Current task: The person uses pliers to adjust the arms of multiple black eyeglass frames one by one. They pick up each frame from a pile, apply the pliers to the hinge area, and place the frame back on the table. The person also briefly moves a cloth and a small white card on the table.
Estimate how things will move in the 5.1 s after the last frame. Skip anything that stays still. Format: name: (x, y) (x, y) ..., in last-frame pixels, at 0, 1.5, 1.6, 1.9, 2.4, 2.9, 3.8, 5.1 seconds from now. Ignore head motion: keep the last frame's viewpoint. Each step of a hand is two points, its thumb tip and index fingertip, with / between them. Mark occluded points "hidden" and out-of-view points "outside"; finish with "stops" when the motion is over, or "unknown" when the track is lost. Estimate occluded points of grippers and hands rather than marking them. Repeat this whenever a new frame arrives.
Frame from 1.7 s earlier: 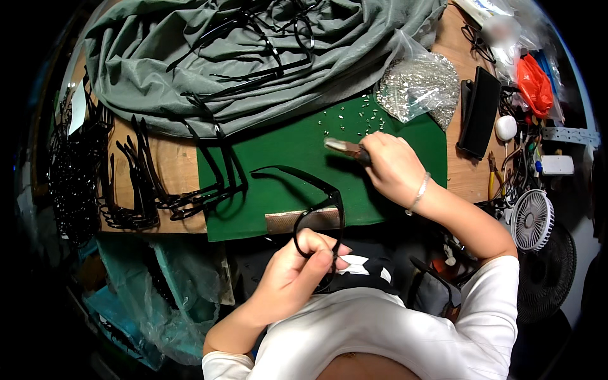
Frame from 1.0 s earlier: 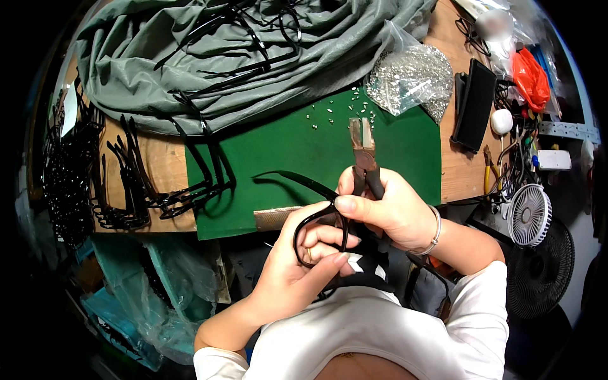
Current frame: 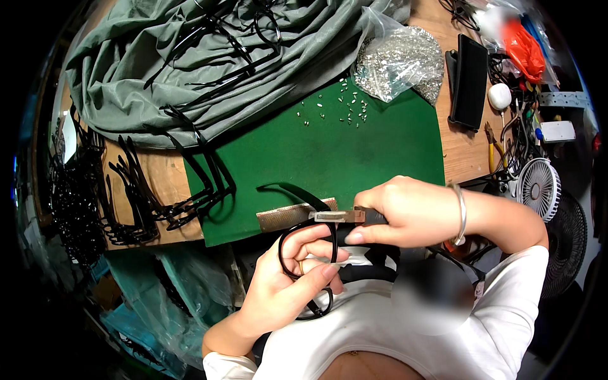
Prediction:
black-handled pliers: (356, 217) (369, 174) (370, 168) (354, 156) (364, 126) (340, 142) (382, 146) (371, 170)
black eyeglass frame: (321, 258) hidden hidden hidden (213, 214) stops
black eyeglass frame: (266, 21) outside outside (124, 89) (276, 182) (258, 158) (315, 124) (297, 141)
left hand: (329, 269)/(328, 226) outside/(245, 2) outside (139, 212)/(122, 93) (319, 254)/(261, 199) (310, 228)/(234, 174) (364, 202)/(301, 135) (336, 225)/(276, 147)
right hand: (356, 239)/(369, 219) (366, 189)/(366, 173) (370, 185)/(370, 168) (374, 162)/(367, 135) (372, 141)/(374, 131) (362, 146)/(363, 143) (363, 179)/(363, 179) (368, 194)/(367, 163)

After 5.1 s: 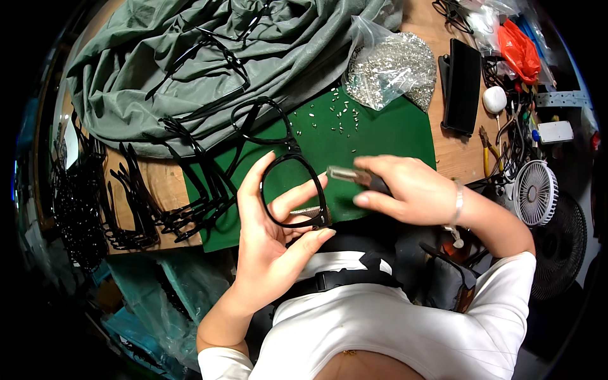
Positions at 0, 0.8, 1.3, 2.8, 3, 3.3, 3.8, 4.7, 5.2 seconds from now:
black-handled pliers: (363, 178) (350, 143) (346, 169) (345, 225) (359, 191) (343, 176) (346, 172) (342, 171) (337, 171)
black eyeglass frame: (288, 152) (321, 228) (325, 238) (311, 267) (308, 261) (309, 269) (220, 228) hidden hidden
black eyeglass frame: (227, 57) (227, 57) (227, 57) (227, 57) (227, 57) (227, 57) (227, 57) (227, 57) (218, 43)
nested stack of black eyeglass frames: (188, 211) (188, 211) (188, 211) (188, 211) (188, 211) (188, 211) (188, 211) (139, 227) hidden
left hand: (327, 231)/(269, 157) (327, 250)/(321, 240) (334, 243)/(315, 203) (319, 271)/(319, 230) (314, 268)/(315, 223) (315, 294)/(320, 242) (229, 232)/(217, 206) (132, 229)/(130, 214) (251, 68)/(230, 60)
right hand: (360, 201)/(360, 170) (364, 157)/(366, 145) (325, 199)/(335, 196) (345, 242)/(359, 220) (359, 217)/(365, 195) (343, 195)/(349, 175) (344, 190)/(351, 172) (341, 188)/(349, 171) (338, 189)/(349, 173)

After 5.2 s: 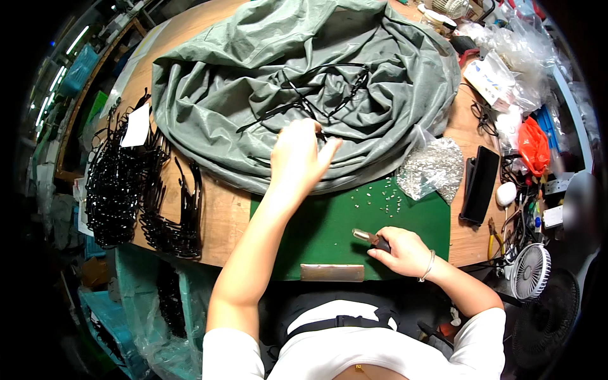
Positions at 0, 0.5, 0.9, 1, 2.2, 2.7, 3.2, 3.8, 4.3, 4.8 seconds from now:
black-handled pliers: (374, 239) (382, 214) (396, 208) (388, 208) (379, 234) (380, 261) (363, 287) (398, 239) (383, 216) (380, 240)
black eyeglass frame: (309, 112) (283, 171) (310, 245) (312, 238) (317, 226) (323, 227) (328, 229) (304, 253) (333, 280) (352, 282)
left hand: (333, 146)/(318, 133) (313, 242)/(282, 195) (331, 290)/(310, 259) (335, 282)/(311, 248) (359, 273)/(315, 232) (347, 290)/(309, 230) (348, 289)/(315, 228) (328, 297)/(298, 252) (336, 284)/(336, 271) (356, 287)/(346, 254)
right hand: (372, 253)/(382, 243) (390, 225)/(392, 203) (398, 221)/(400, 209) (392, 221)/(396, 211) (359, 261)/(360, 259) (374, 285)/(374, 277) (360, 302)/(373, 291) (393, 252)/(398, 242) (392, 226)/(395, 218) (358, 253)/(360, 253)

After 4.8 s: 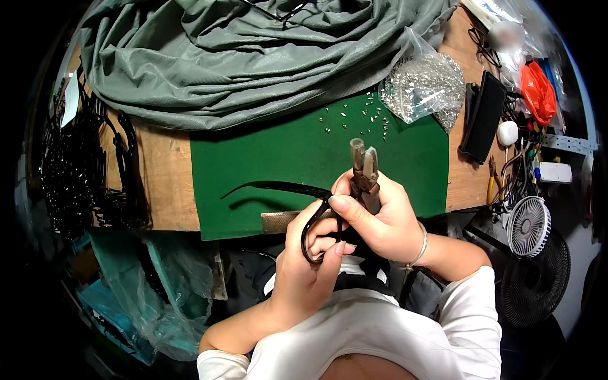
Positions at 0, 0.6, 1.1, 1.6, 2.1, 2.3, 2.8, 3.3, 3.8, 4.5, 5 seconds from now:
black-handled pliers: (366, 180) (362, 166) (376, 168) (381, 185) (355, 242) (355, 235) (366, 199) (363, 179) (363, 176) (367, 180) (391, 170)
black eyeglass frame: (331, 237) (330, 259) (335, 252) (312, 267) (308, 277) (315, 273) (320, 266) (202, 197) (206, 202) (212, 208) (212, 208)
black eyeglass frame: (295, 9) (295, 9) (295, 9) (295, 9) (295, 9) (295, 9) (295, 9) (295, 9) (309, 2) (295, 3) (211, 79)
left hand: (336, 245)/(318, 200) (340, 269)/(333, 212) (342, 265)/(330, 212) (320, 281)/(314, 221) (311, 291)/(320, 249) (318, 287)/(321, 238) (324, 279)/(324, 229) (224, 202)/(218, 176) (330, 14)/(319, 14) outside (150, 87)/outside
right hand: (335, 201)/(339, 199) (343, 202)/(340, 204) (342, 207)/(346, 199) (358, 228)/(357, 215) (351, 270)/(359, 252) (350, 253)/(365, 237) (362, 227)/(363, 206) (358, 199)/(359, 184) (357, 194)/(361, 180) (363, 197)/(367, 184) (395, 186)/(399, 158)

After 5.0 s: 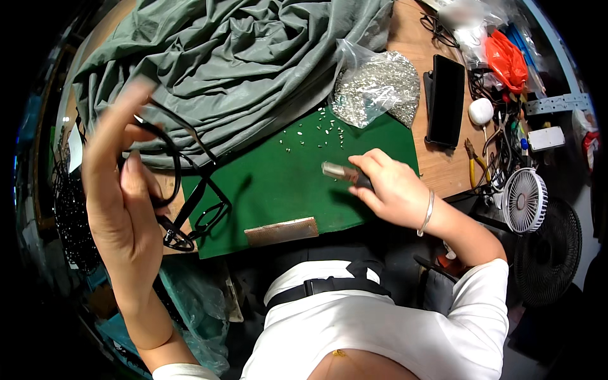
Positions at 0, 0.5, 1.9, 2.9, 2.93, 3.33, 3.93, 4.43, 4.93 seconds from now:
black-handled pliers: (351, 176) (335, 180) (338, 182) (329, 243) (329, 242) (342, 195) (332, 151) (327, 156) (322, 167)
black eyeglass frame: (161, 142) (261, 247) (289, 163) (272, 175) (272, 175) (267, 171) (291, 233) (302, 244) (309, 240)
left hand: (129, 154)/(134, 88) (230, 309)/(211, 274) (330, 236)/(273, 171) (302, 254)/(248, 183) (303, 254)/(248, 183) (300, 241)/(247, 176) (309, 289)/(272, 219) (307, 250)/(299, 224) (318, 246)/(298, 206)
right hand: (357, 190)/(357, 163) (346, 185)/(346, 174) (321, 219)/(329, 220) (325, 262)/(343, 246) (326, 260)/(344, 244) (336, 219)/(336, 196) (340, 164)/(341, 152) (338, 171)/(336, 158) (300, 197)/(306, 200)

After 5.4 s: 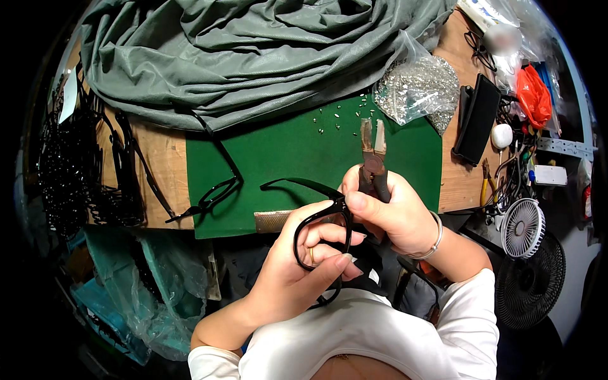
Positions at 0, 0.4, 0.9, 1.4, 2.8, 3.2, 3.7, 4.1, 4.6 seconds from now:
black-handled pliers: (373, 163) (371, 188) (368, 139) (350, 127) (375, 169) (375, 222) (352, 237) (387, 183) (384, 161)
black eyeglass frame: (334, 251) (335, 238) (317, 235) (325, 244) (336, 245) (314, 268) (311, 275) (317, 269) (264, 243)
left hand: (341, 259)/(332, 203) (341, 246)/(328, 197) (329, 246)/(316, 199) (332, 254)/(324, 207) (343, 257)/(330, 206) (319, 284)/(325, 234) (315, 285)/(321, 242) (322, 276)/(328, 227) (284, 266)/(288, 221)
right hand: (350, 196)/(348, 200) (341, 196)/(348, 187) (371, 155)/(373, 142) (367, 144)/(367, 131) (343, 201)/(345, 197) (364, 247)/(363, 236) (347, 256)/(362, 236) (380, 205)/(385, 189) (383, 170)/(390, 147)

